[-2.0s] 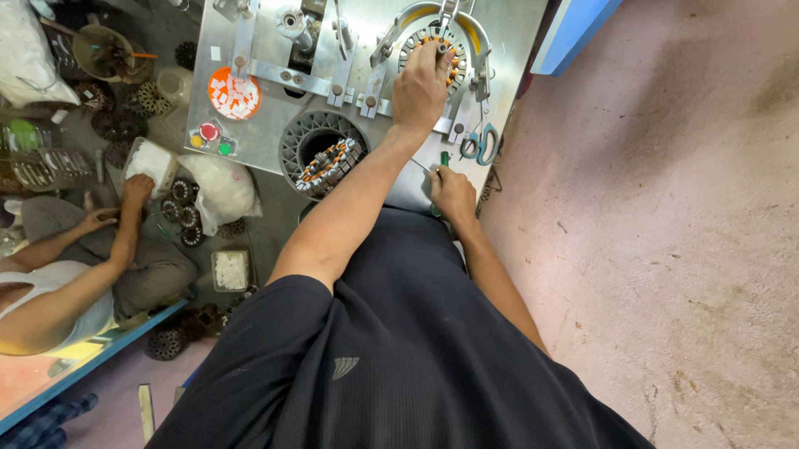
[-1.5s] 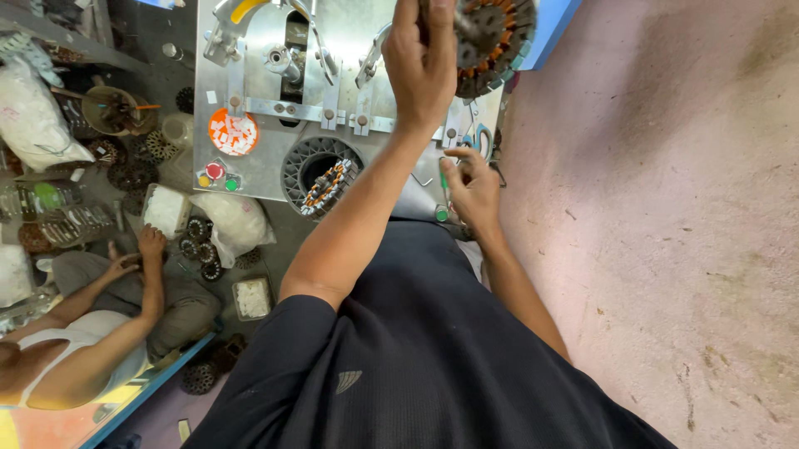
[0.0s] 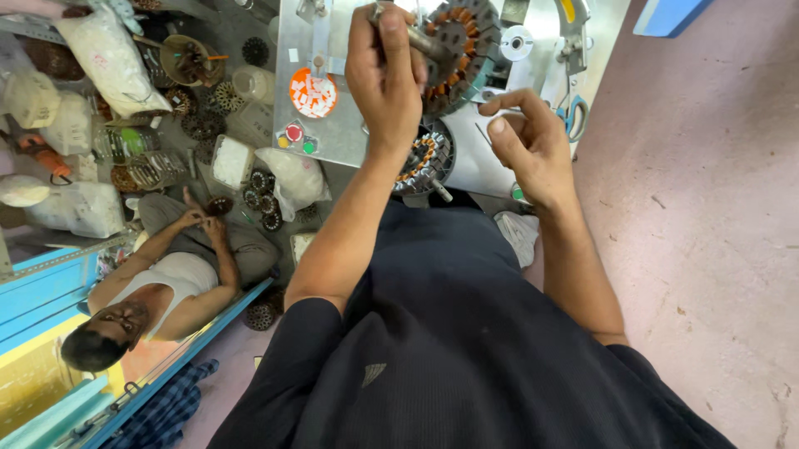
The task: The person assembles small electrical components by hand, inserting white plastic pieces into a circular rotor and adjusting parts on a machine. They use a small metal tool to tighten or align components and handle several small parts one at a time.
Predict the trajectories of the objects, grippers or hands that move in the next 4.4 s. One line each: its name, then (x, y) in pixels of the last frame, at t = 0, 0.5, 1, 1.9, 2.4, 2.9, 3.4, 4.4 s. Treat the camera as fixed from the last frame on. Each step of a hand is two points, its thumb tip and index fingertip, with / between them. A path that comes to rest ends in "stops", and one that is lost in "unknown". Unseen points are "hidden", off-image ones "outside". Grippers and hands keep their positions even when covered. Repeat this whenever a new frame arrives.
copper-wound stator with shaft: (454, 55) outside outside outside outside outside outside hidden
small white plastic piece: hidden hidden (445, 206) (487, 189) (496, 172) (497, 177) (492, 170) (512, 172)
left hand: (390, 25)/(407, 36) outside outside outside outside outside outside outside
right hand: (493, 124)/(491, 120) (489, 167)/(483, 174) (443, 204)/(454, 186) (483, 191)/(490, 175) (492, 179)/(493, 171) (494, 184)/(494, 179) (490, 177)/(490, 172) (508, 177)/(509, 174)

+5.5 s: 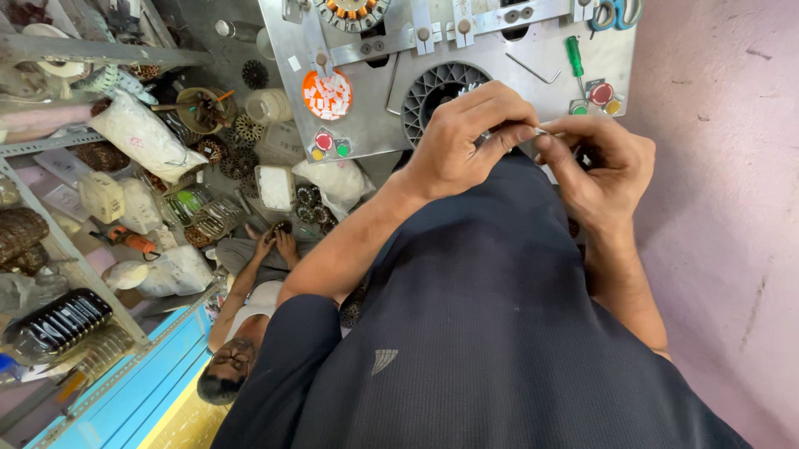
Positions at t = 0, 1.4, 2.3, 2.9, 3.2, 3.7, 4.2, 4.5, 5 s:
copper-wound stator with white inserts: (469, 90) (485, 136) (484, 126) (494, 113) (501, 110) (505, 114) (502, 121) (501, 131) (486, 117)
small white plastic piece: (541, 131) (564, 123) (505, 109) (506, 114) (507, 118) (545, 130) (534, 131) (527, 123) (514, 107)
left hand: (532, 128)/(531, 122) (532, 180)/(578, 80) (502, 152)/(522, 72) (494, 131)/(488, 81) (500, 136)/(498, 102) (492, 111)/(496, 100) (501, 109)/(520, 86) (523, 141)/(528, 129) (516, 94)/(527, 77)
right hand: (539, 133)/(548, 129) (568, 131)/(579, 115) (510, 119)/(513, 113) (510, 121)/(521, 112) (506, 119)/(519, 109) (589, 87)/(546, 99) (600, 83)/(535, 86) (595, 86)/(531, 83) (521, 117)/(523, 111)

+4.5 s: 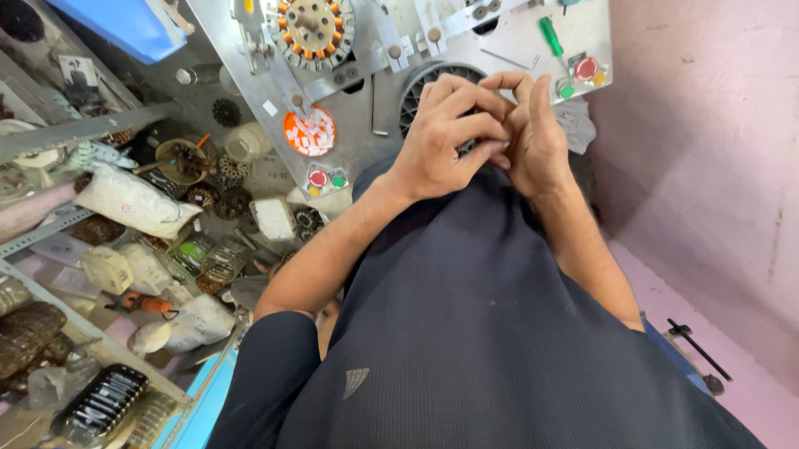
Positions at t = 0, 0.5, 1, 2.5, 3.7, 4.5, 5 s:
copper-wound stator with white inserts: (474, 131) (454, 122) (457, 126) (466, 112) (467, 112) (478, 116) (483, 70)
small white plastic piece: (496, 126) (480, 115) (496, 106) (481, 105) (479, 106) (726, 227) hidden
left hand: (496, 146)/(498, 135) (479, 102)/(486, 84) (485, 111)/(484, 101) (483, 155)/(482, 69) (479, 153)/(483, 68) (496, 170)/(505, 69) (508, 132)/(524, 32)
right hand: (554, 77)/(492, 84) (488, 122)/(489, 119) (502, 111)/(513, 102) (489, 111)/(490, 103) (481, 114)/(485, 105) (716, 221)/(746, 207) unknown

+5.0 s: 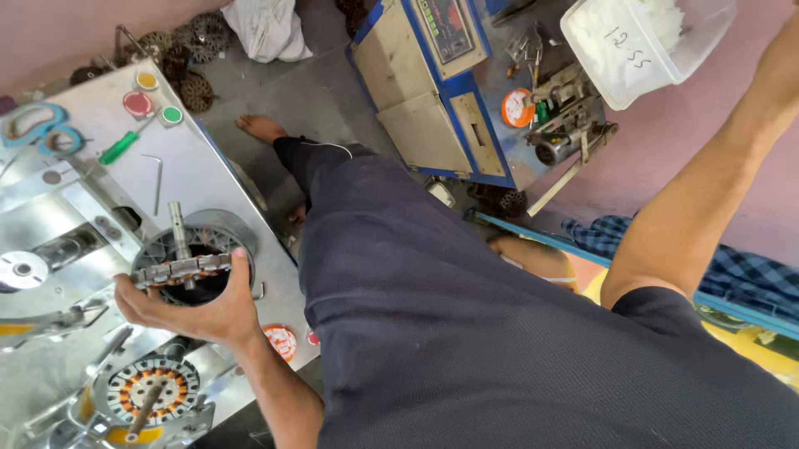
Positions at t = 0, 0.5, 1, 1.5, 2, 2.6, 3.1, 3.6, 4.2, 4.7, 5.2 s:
copper-wound stator with white inserts: (185, 268) (222, 288) (246, 294) (258, 283) stops
thin metal hex key: (157, 183) (157, 183) (190, 181) (174, 203) (15, 255) hidden hidden hidden hidden hidden hidden
left hand: (238, 253)/(124, 282) (244, 286)/(135, 323) (258, 286)/(160, 342) (185, 211)/(140, 231) (36, 329)/(1, 335) outside outside outside outside stops

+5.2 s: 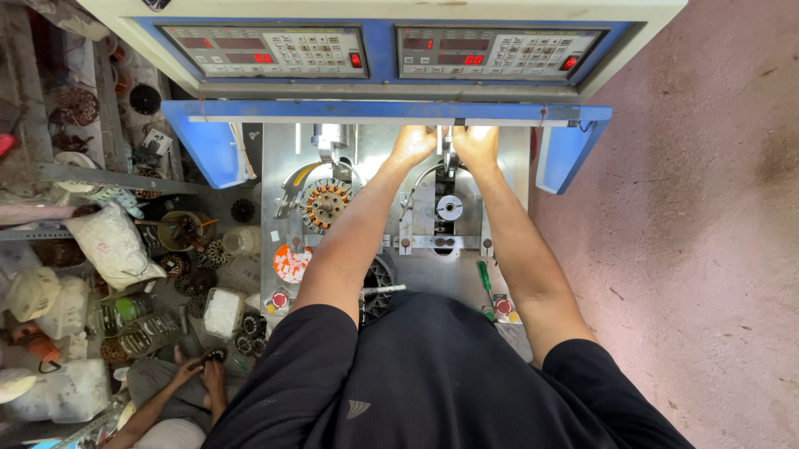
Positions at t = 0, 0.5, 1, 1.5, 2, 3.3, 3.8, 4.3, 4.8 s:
thin metal hex key: hidden hidden hidden hidden hidden (439, 300) (477, 277) (485, 132) hidden
cylindrical steel winding head: (447, 143) (447, 143) (447, 143) (447, 143) (447, 143) hidden hidden (459, 138) (465, 146)
small metal bolt: hidden hidden hidden hidden hidden (431, 313) (426, 311) (426, 300) (427, 289)
left hand: (445, 125)/(442, 114) (448, 124)/(443, 115) (446, 117)/(444, 106) (450, 113)/(445, 99) (445, 111)/(437, 104) (427, 318)/(428, 308) (432, 315)/(415, 298) (465, 191)/(458, 187) (457, 116)/(469, 125)
right hand: (457, 112)/(457, 106) (454, 114)/(460, 107) (453, 110)/(455, 97) (461, 101)/(460, 95) (466, 111)/(464, 114) (438, 307)/(436, 299) (471, 279)/(471, 274) (463, 132)/(478, 141) (458, 132)/(463, 128)

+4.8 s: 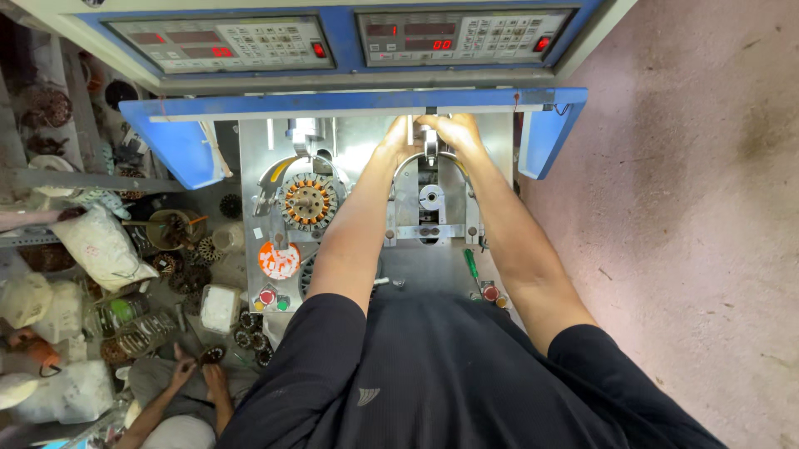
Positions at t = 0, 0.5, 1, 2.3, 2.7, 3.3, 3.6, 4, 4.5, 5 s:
thin metal hex key: hidden hidden hidden (444, 295) (437, 292) (456, 276) (476, 290) (464, 295) (457, 289) (458, 282)
cylindrical steel winding head: (431, 135) (433, 125) (447, 235) (424, 292) (422, 296) (430, 292) (432, 294) (446, 298) stops
left hand: (422, 105)/(435, 113) (396, 101)/(414, 115) (444, 289)/(423, 251) (420, 309)/(417, 274) (431, 304)/(428, 276) (430, 307)/(435, 272) (443, 306)/(422, 283) (457, 318)/(439, 283) (455, 313)/(445, 276) (452, 313)/(451, 274)
right hand: (421, 120)/(427, 116) (431, 123)/(432, 121) (459, 227)/(451, 229) (443, 297)/(442, 286) (436, 297)/(436, 287) (471, 280)/(463, 275) (478, 295)/(476, 283) (466, 303)/(464, 288) (460, 301)/(458, 286) (471, 290)/(459, 284)

